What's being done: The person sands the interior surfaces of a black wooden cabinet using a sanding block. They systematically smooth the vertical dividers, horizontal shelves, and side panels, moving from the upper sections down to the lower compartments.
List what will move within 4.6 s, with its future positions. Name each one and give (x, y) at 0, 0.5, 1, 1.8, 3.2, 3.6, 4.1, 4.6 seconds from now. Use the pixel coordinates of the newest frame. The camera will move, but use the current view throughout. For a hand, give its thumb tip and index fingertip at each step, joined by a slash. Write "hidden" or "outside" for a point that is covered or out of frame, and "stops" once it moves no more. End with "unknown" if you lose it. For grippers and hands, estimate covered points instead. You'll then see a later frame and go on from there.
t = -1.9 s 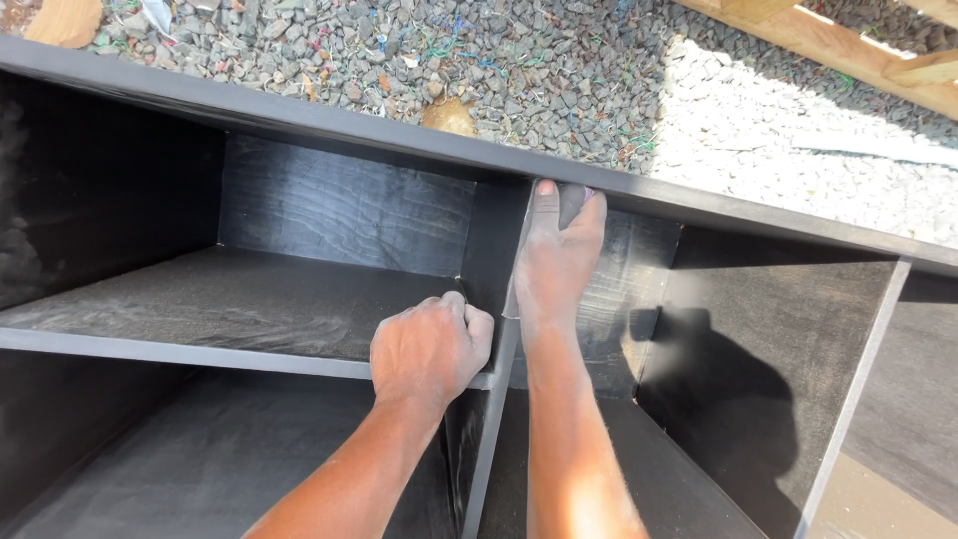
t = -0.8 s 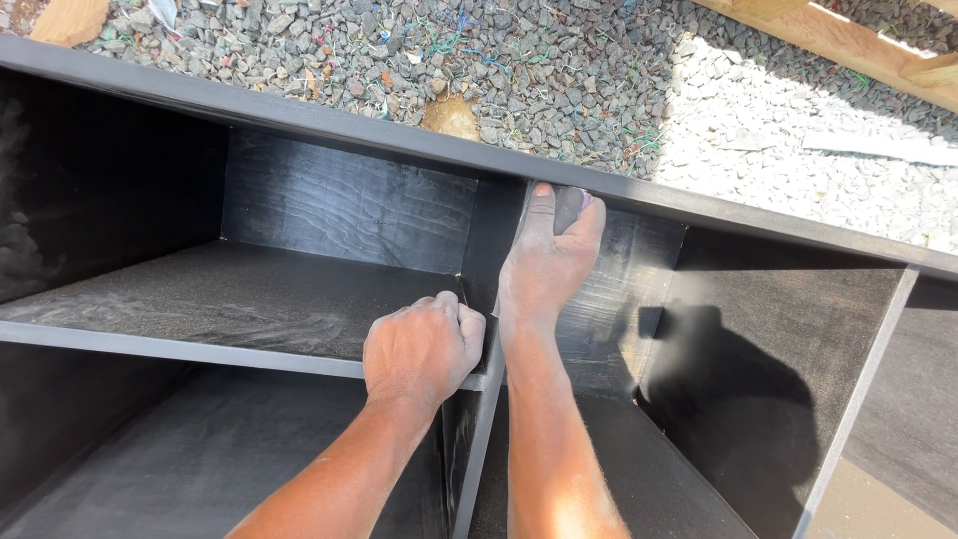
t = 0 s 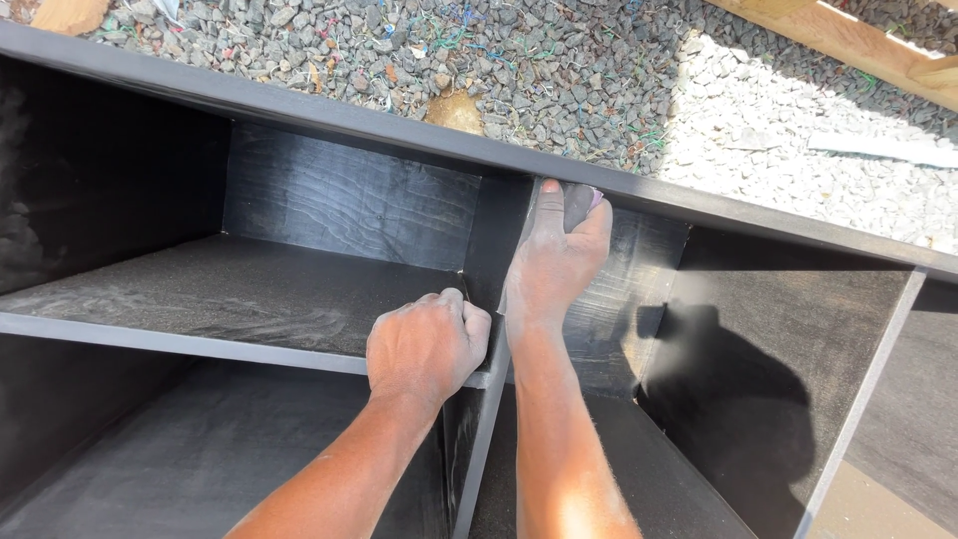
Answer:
folded gray sandpaper: (570, 210) (563, 211) (570, 211) (571, 210) (539, 313) (557, 243) (518, 388) (536, 290)
right hand: (560, 188)/(559, 205) (549, 187)/(552, 205) (555, 190)/(554, 205) (553, 187)/(559, 201) (526, 287)/(527, 290) (543, 218)/(546, 239) (508, 369)/(508, 373) (519, 275)/(523, 280)

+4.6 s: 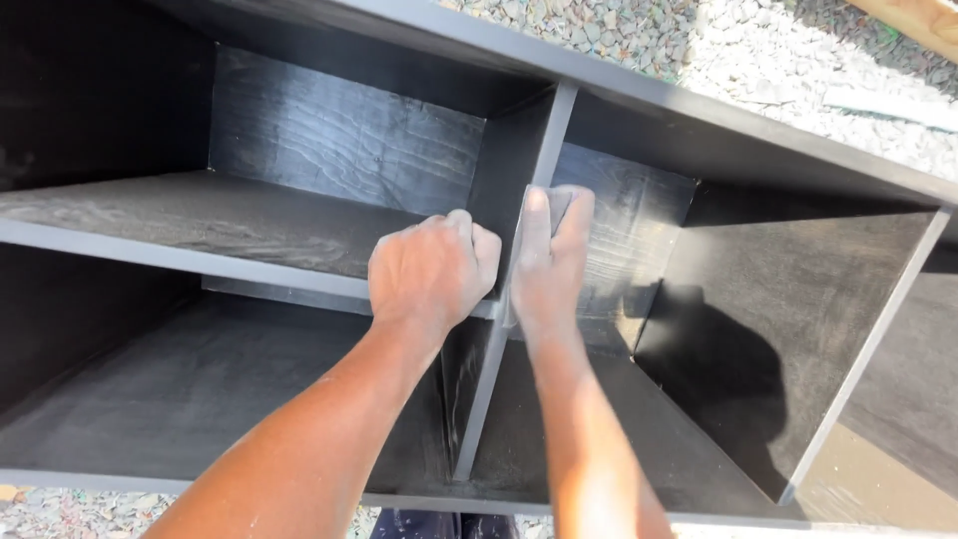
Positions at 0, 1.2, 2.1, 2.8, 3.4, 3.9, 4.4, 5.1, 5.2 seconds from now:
folded gray sandpaper: (555, 214) (523, 402) (545, 271) (518, 349) (565, 165) (515, 326) (516, 318) (512, 291) (509, 339)
left hand: (475, 236)/(457, 262) (466, 354)/(463, 337) (494, 290)/(501, 302) (476, 248)/(450, 280) (466, 265)/(445, 272) (442, 267)/(437, 284) (464, 255)/(449, 266) (462, 234)/(440, 250) (449, 229)/(437, 267)
right hand: (540, 194)/(540, 205) (509, 359)/(510, 383) (523, 244)/(532, 256) (510, 330)/(502, 317) (562, 140)/(535, 151) (510, 303)/(512, 276) (505, 292)/(513, 263) (503, 274)/(505, 251) (502, 328)/(502, 293)

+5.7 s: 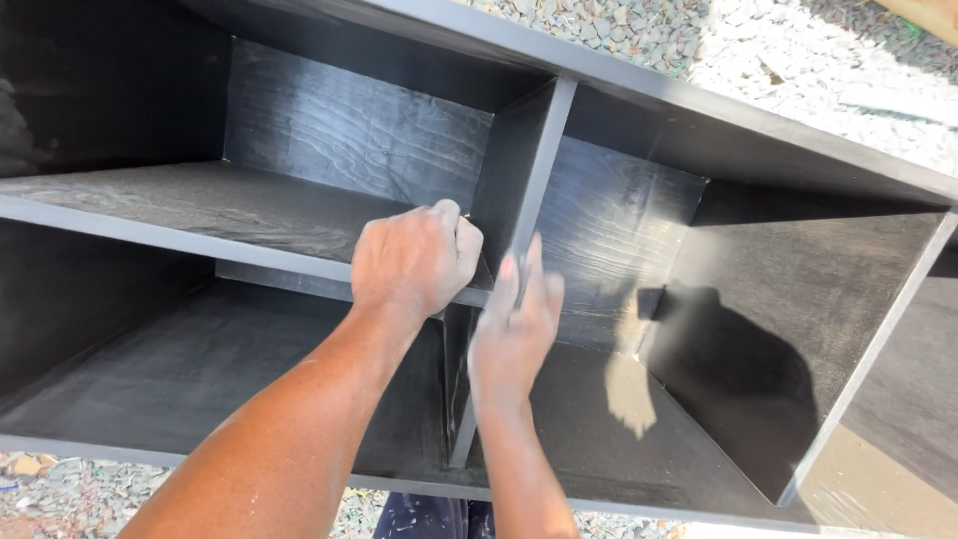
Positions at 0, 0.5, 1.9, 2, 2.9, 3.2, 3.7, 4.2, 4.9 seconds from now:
folded gray sandpaper: (518, 287) (516, 317) (573, 129) (537, 229) (524, 280) (487, 287) (501, 301) (501, 299) (463, 283)
left hand: (465, 224)/(447, 250) (460, 224)/(444, 250) (460, 238)/(446, 262) (460, 235)/(447, 258) (460, 313)/(463, 332) (475, 311)/(480, 322) (469, 327)/(483, 327) (465, 326)/(482, 321) (469, 324)/(483, 319)
right hand: (510, 267)/(536, 240) (511, 295)/(515, 269) (574, 100)/(555, 112) (528, 189)/(532, 188) (500, 295)/(509, 269) (478, 292)/(472, 248) (487, 305)/(485, 261) (495, 306)/(486, 266) (461, 289)/(446, 256)

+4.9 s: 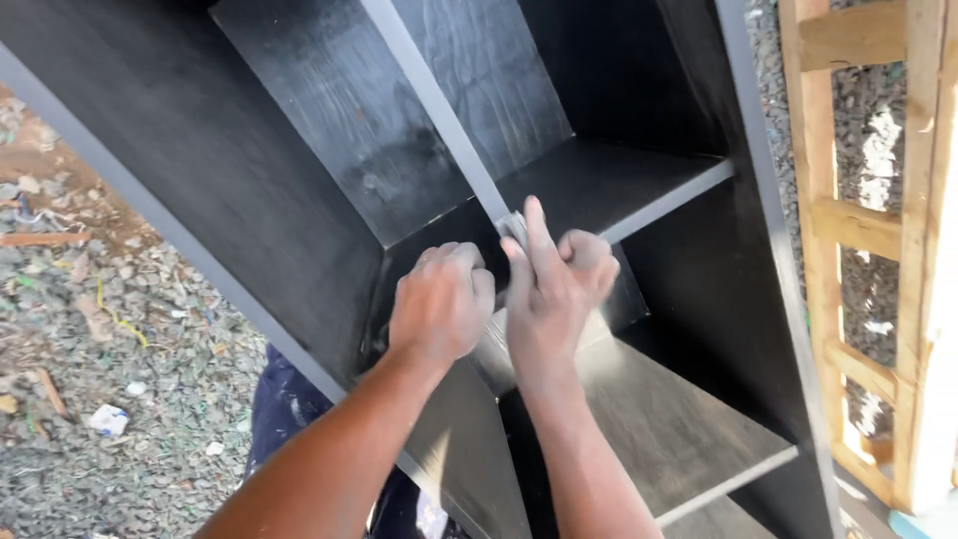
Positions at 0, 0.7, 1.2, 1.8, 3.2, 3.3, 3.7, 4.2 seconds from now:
folded gray sandpaper: (518, 237) (536, 268) (614, 256) (551, 304) (590, 280) (579, 275) (554, 296) (645, 228)
left hand: (472, 273)/(478, 279) (477, 275)/(484, 282) (472, 274)/(484, 284) (478, 271)/(484, 281) (547, 275)/(526, 304) (532, 280)/(525, 303) (598, 228)/(610, 209) (658, 201)/(625, 200)
right hand: (508, 240)/(529, 204) (526, 269)/(549, 235) (595, 241)/(632, 243) (530, 283)/(546, 326) (584, 276)/(583, 278) (574, 274)/(576, 276) (557, 281)/(556, 280) (648, 222)/(627, 210)

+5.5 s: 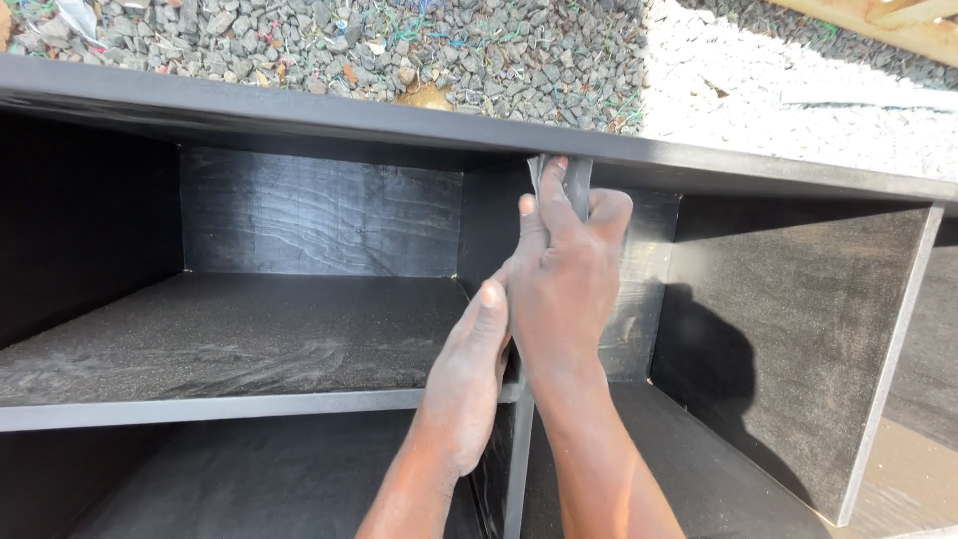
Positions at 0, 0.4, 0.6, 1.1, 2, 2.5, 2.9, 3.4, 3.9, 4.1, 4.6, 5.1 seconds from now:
folded gray sandpaper: (569, 187) (566, 187) (563, 259) (559, 237) (542, 364) (549, 353) (548, 335) (560, 195) (560, 165) (551, 281) (531, 393) (530, 428)
left hand: (491, 284)/(539, 243) (461, 274)/(509, 253) (476, 279)/(510, 257) (464, 274)/(509, 253) (510, 279)/(521, 249) (514, 279)/(521, 250) (517, 282)/(517, 255) (521, 275)/(517, 252) (511, 273)/(521, 252) (492, 266)/(519, 255) (501, 294)/(516, 262) (441, 386)/(483, 472)
right hand: (536, 212)/(542, 164) (537, 233)/(547, 184) (542, 292)/(553, 241) (546, 274)/(545, 223) (532, 377)/(529, 377) (544, 357)/(545, 330) (538, 315)/(533, 283) (549, 179)/(549, 163) (557, 167)/(562, 224) (540, 264)/(551, 238) (528, 400)/(529, 358) (529, 438)/(530, 395)

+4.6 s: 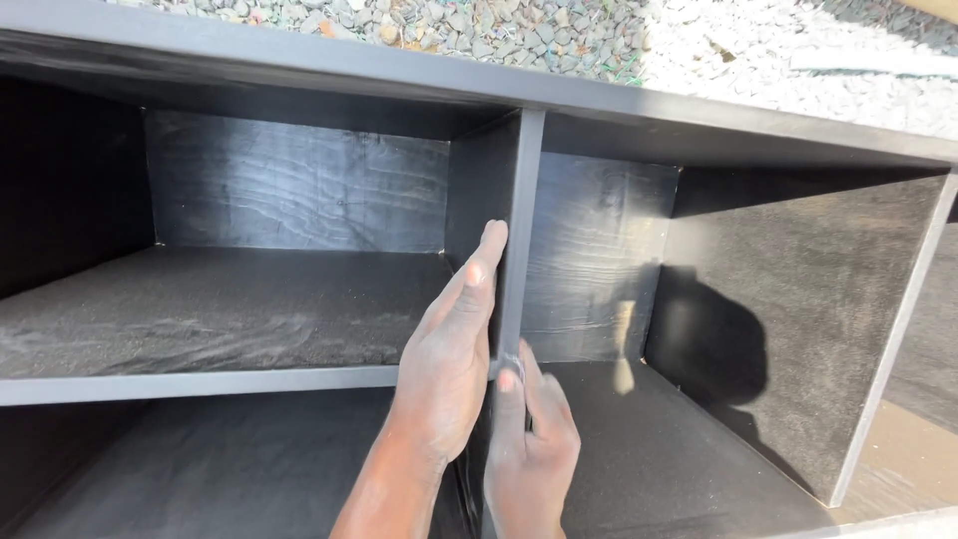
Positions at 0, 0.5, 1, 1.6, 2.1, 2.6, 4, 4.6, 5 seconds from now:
folded gray sandpaper: (513, 374) (512, 412) (525, 368) (503, 404) (509, 426) (561, 455) (530, 462) (519, 508) (507, 525)
left hand: (476, 263)/(502, 232) (412, 363)/(456, 457) (470, 335)/(444, 423) (464, 332)/(460, 418) (473, 339)/(512, 430) (515, 447)/(527, 386) (484, 417)/(465, 398) (479, 441)/(465, 413) (477, 449)/(464, 414)
right hand: (508, 381)/(514, 337) (511, 422)/(515, 377) (516, 359)/(533, 323) (500, 419)/(526, 375) (493, 424)/(499, 378) (566, 425)/(556, 423) (504, 478)/(559, 488) (491, 520)/(544, 520) (488, 534)/outside

